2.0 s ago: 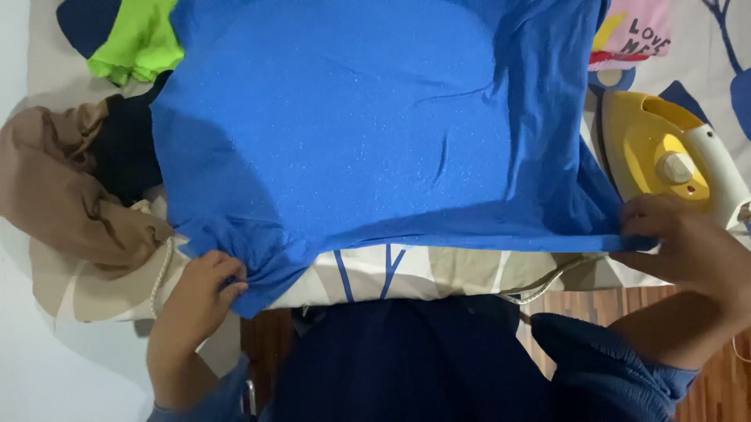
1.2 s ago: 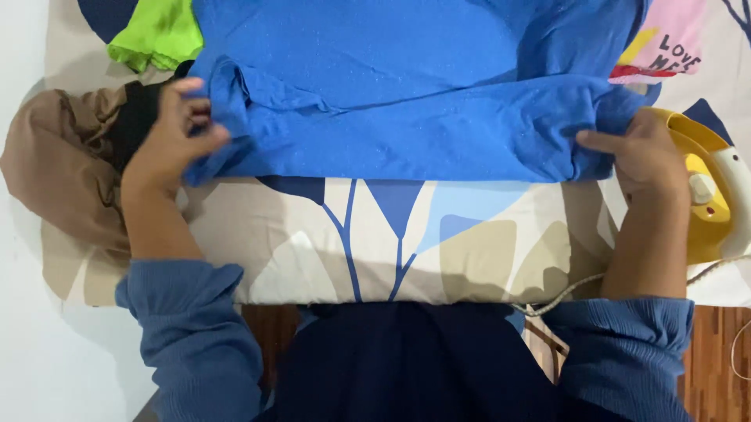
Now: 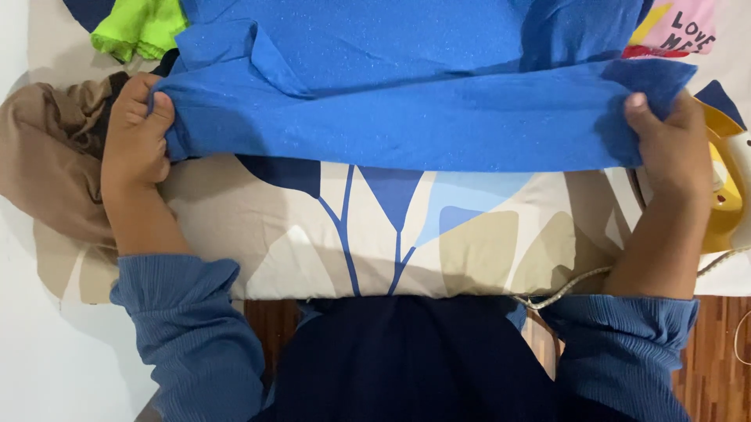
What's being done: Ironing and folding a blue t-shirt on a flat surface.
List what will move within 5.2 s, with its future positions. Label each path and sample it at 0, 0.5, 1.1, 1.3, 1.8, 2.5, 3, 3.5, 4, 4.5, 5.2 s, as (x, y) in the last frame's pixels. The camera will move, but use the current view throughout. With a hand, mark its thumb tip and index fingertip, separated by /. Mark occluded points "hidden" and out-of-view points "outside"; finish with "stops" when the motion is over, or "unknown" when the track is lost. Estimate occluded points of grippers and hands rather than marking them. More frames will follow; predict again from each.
blue t-shirt: (408, 76) (408, 107) (407, 106) (408, 107) (417, 108) (411, 99) (417, 97) (412, 101) (412, 99) (413, 79) (408, 84)
left hand: (169, 93)/(177, 101) (215, 161)/(215, 150) (257, 129)/(235, 89) (256, 126)/(250, 87) (244, 108)/(239, 93) (184, 100)/(172, 104) (221, 107)/(208, 101) (207, 80)/(198, 73) (208, 121)/(183, 110) (219, 184)/(187, 171) (208, 167)/(189, 139)
right hand: (628, 101)/(638, 90) (592, 182)/(631, 156) (562, 156)/(565, 141) (560, 160)/(566, 151) (573, 161)/(580, 152) (556, 152)/(566, 141) (551, 152)/(557, 141) (551, 150)/(558, 140) (545, 155)/(557, 143) (553, 183)/(560, 164) (541, 212)/(550, 165)

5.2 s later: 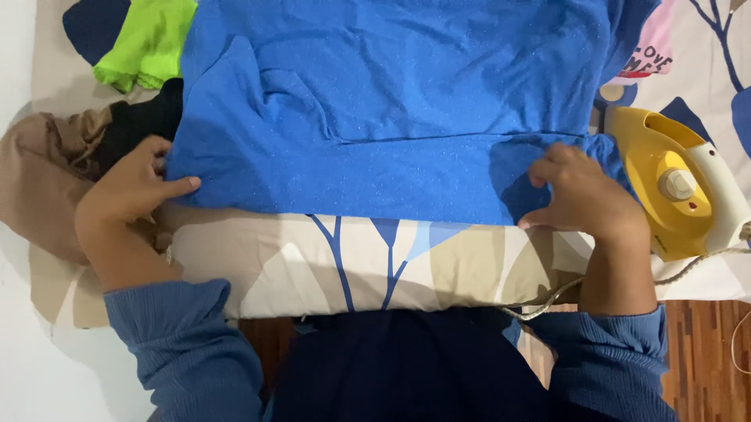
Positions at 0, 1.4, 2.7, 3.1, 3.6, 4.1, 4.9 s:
yellow and white clothes iron: (675, 182) (675, 182) (607, 169) (452, 194) (498, 184) (459, 186) (264, 181)
left hand: (197, 185)/(178, 157) (185, 190)/(161, 141) (186, 187)/(167, 144) (187, 188)/(167, 143) (186, 186)/(165, 139) (181, 188)/(166, 143) (181, 191)/(176, 144)
right hand: (525, 222)/(531, 178) (571, 143)/(577, 140) (579, 178)/(609, 157) (428, 210)/(450, 177) (483, 206)/(496, 168) (440, 206)/(457, 167) (232, 198)/(251, 165)

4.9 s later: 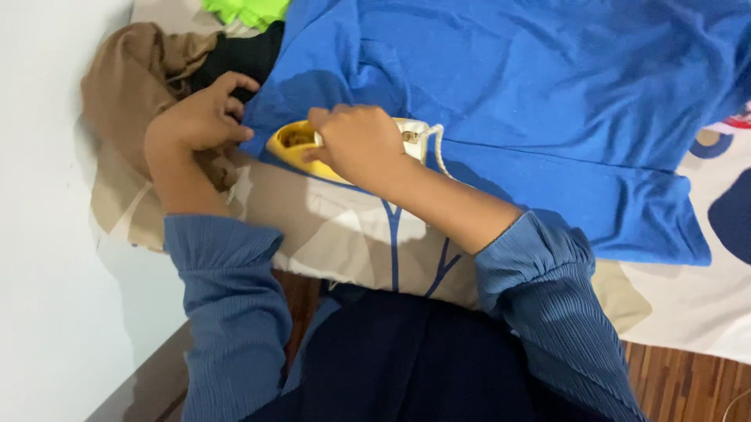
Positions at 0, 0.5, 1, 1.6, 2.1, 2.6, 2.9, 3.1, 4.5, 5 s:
yellow and white clothes iron: (343, 148) (432, 176) (536, 200) (535, 201) (536, 201) (536, 203) (536, 200) (534, 198) (539, 197) (541, 201)
left hand: (250, 137)/(256, 89) (265, 108)/(248, 81) (410, 167)/(411, 151) (403, 156)/(403, 144) stops
right hand: (303, 156)/(329, 129) (387, 193)/(415, 162) (487, 211)/(527, 185) (483, 211)/(521, 183) (481, 211)/(519, 183) (481, 211)/(519, 185) (482, 212)/(520, 187) (478, 204)/(520, 182) stops

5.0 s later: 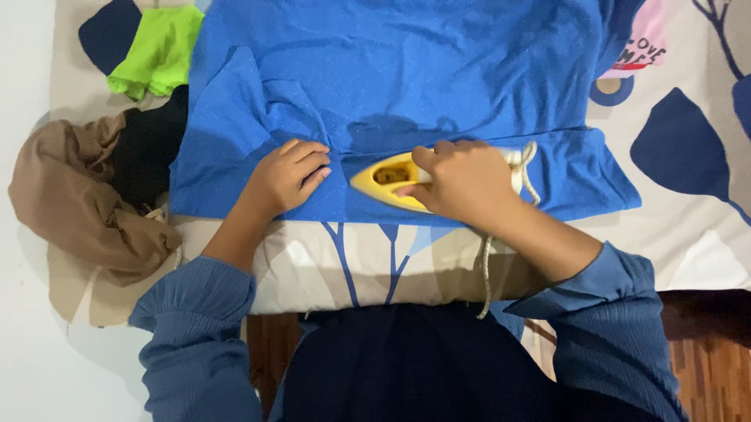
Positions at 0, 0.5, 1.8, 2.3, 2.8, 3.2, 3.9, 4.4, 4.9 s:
yellow and white clothes iron: (437, 179) (429, 182) hidden (709, 144) stops
left hand: (328, 171)/(326, 161) (354, 196)/(362, 156) (277, 92)/(279, 59) (262, 74)/(262, 39) (211, 154)/(214, 135) (284, 125)/(256, 86) (234, 156)/(237, 129) (210, 184)/(172, 182) (191, 193)/(190, 169)

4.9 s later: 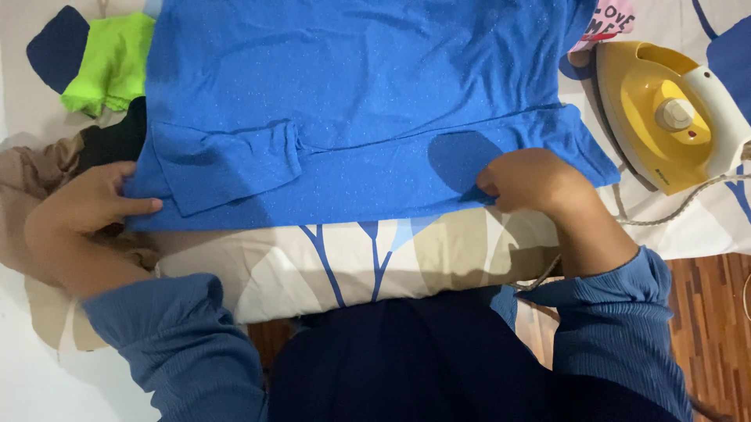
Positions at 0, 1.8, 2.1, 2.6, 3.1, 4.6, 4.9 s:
blue t-shirt: (358, 105) (369, 102) (365, 129) (365, 153) stops
left hand: (164, 210)/(161, 185) outside (150, 111)/(140, 80) (176, 194)/(168, 176) (154, 117)/(140, 97) (270, 142)/(263, 104) (281, 156)/(267, 105)

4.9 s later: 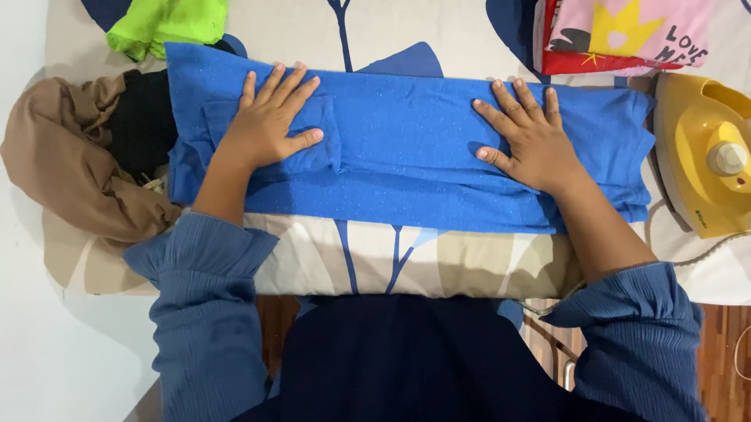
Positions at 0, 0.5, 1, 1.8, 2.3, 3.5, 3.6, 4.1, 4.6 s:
left hand: (321, 140)/(315, 85) (260, 122)/(261, 90) (248, 84)/(257, 63) (218, 120)/(208, 119) (197, 81)/(181, 80) (362, 176)/(368, 159) (368, 180)/(375, 168) (375, 192)/(371, 175) (400, 173)/(406, 126)

